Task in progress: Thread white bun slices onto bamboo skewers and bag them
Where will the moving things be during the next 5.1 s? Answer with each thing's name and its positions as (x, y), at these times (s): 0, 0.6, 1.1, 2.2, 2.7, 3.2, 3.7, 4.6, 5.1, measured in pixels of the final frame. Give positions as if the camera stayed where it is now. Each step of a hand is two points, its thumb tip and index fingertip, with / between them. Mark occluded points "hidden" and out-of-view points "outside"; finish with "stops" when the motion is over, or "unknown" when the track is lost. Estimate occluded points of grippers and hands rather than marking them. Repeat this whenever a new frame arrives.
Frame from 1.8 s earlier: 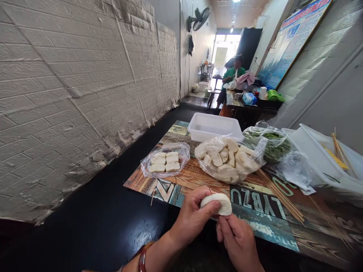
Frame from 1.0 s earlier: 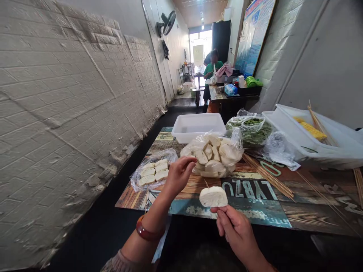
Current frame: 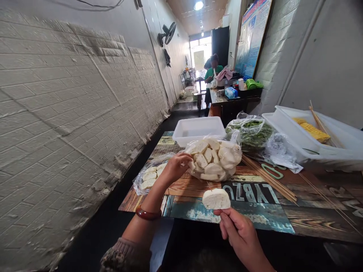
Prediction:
bamboo skewer: (221, 212) (219, 210) (208, 216) (203, 222) stops
white bun slice: (216, 199) (215, 198) (205, 203) (197, 209) (197, 209) (197, 209) (197, 206) (200, 209) (200, 209)
white bun slice: (191, 164) (187, 177) (178, 183) (177, 187) (176, 187) (178, 187) (181, 190) (184, 193) (186, 196)
left hand: (188, 165)/(194, 164) (186, 170)/(188, 165) (181, 186)/(182, 171) (176, 187)/(180, 182) (176, 187)/(179, 182) (180, 189)/(182, 182) (185, 191)/(186, 183) (183, 192)/(189, 190) (187, 195)/(192, 195)
right hand: (221, 214)/(214, 219) (217, 212)/(210, 217) (207, 218)/(202, 222) (201, 225)/(198, 230) (201, 225)/(197, 229) (202, 223)/(198, 230) (202, 220)/(198, 226) (204, 222)/(202, 230) (202, 221)/(204, 236)

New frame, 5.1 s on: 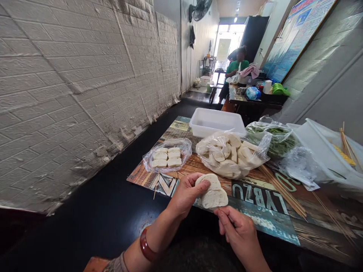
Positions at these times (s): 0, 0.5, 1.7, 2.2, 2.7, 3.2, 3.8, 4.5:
bamboo skewer: (218, 210) (220, 210) (224, 216) (223, 216) (222, 217) (222, 216) (226, 216) (238, 203)
white bun slice: (215, 199) (216, 200) (220, 206) (219, 207) (219, 207) (218, 205) (222, 207) (235, 192)
white bun slice: (208, 183) (210, 184) (213, 192) (212, 191) (212, 192) (213, 190) (219, 190) (233, 178)
left hand: (211, 183)/(213, 184) (209, 180)/(213, 177) (216, 190)/(220, 189) (214, 190)/(217, 185) (214, 190)/(217, 186) (214, 188)/(217, 184) (222, 189)/(224, 192) (220, 164)/(225, 164)
right hand: (219, 211)/(216, 224) (220, 211)/(215, 220) (224, 219)/(216, 223) (223, 222)/(216, 225) (223, 224)/(224, 240) (222, 221)/(218, 233) (222, 212)/(218, 225) (238, 198)/(231, 205)

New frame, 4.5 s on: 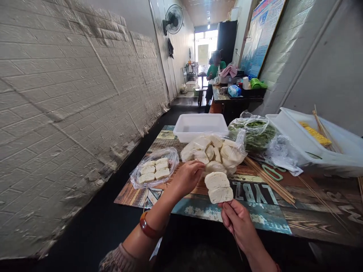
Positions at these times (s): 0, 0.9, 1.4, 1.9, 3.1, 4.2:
left hand: (202, 170)/(207, 169) (191, 159)/(187, 155) (186, 149)/(188, 149) (190, 149)/(189, 147) (194, 162)/(196, 157) (214, 150)/(219, 152)

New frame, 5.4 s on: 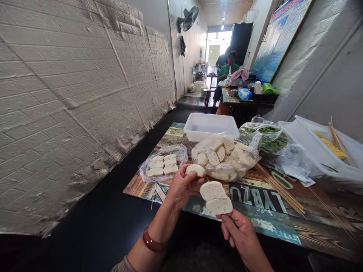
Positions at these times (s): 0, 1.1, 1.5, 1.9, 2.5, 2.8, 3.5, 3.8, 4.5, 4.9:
white bun slice: (196, 171) (200, 174) (200, 174) (199, 173) (202, 175) (203, 175) (201, 176) (202, 177) (204, 180) (204, 180)
left hand: (200, 173)/(193, 167) (197, 173)/(200, 172) (199, 175)/(201, 171) (199, 175)/(199, 169) (204, 177)/(203, 172) (204, 177)/(204, 172) (204, 175)/(206, 173) (205, 177)/(208, 175) (207, 179)/(211, 178) (208, 180)/(211, 179)
right hand: (221, 213)/(216, 220) (216, 214)/(211, 223) (215, 213)/(212, 222) (215, 212)/(212, 221) (215, 211)/(211, 220) (215, 211)/(212, 220) (218, 219)/(211, 220) (219, 219)/(213, 225) (216, 215)/(212, 223) (214, 213)/(210, 221)

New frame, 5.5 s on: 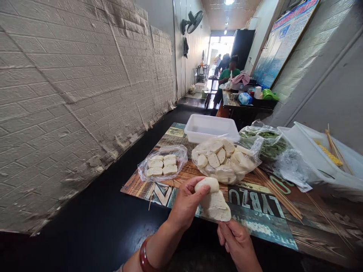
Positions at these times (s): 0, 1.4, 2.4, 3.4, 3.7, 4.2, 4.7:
bamboo skewer: (220, 222) (219, 221) (212, 210) (200, 194) (187, 180) (169, 179) (175, 175)
white bun slice: (217, 213) (216, 212) (207, 199) (194, 182) (182, 169) (167, 164) (173, 163)
white bun slice: (213, 199) (212, 200) (203, 185) (188, 170) (176, 159) (162, 156) (170, 156)
white bun slice: (207, 185) (207, 186) (196, 174) (183, 159) (170, 149) (156, 149) (166, 150)
left hand: (211, 186)/(212, 181) (210, 185)/(212, 180) (200, 180)/(206, 177) (177, 170)/(182, 168) (162, 168)/(165, 165) (149, 165)/(151, 163) (166, 164)/(166, 161)
right hand: (219, 221)/(221, 244) (218, 217)/(216, 234) (215, 219)/(207, 219) (200, 198)/(193, 202) (187, 183)/(184, 190) (168, 175)/(169, 180) (171, 171)/(174, 177)

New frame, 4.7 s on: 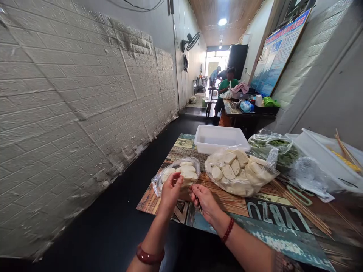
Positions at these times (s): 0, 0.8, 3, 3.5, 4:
bamboo skewer: (193, 188) (190, 193) (200, 196) stops
clear plastic bag of skewered bun slices: (176, 175) (176, 175) (184, 177) (181, 174) (184, 169)
left hand: (183, 177)/(182, 174) (192, 183)/(194, 184) (178, 165)/(175, 160) (162, 163)/(161, 162) (187, 179)/(183, 176)
right hand: (190, 184)/(191, 191) (194, 178)/(192, 171) (190, 191)/(185, 179) (187, 192)/(183, 181) (221, 205)/(216, 196)

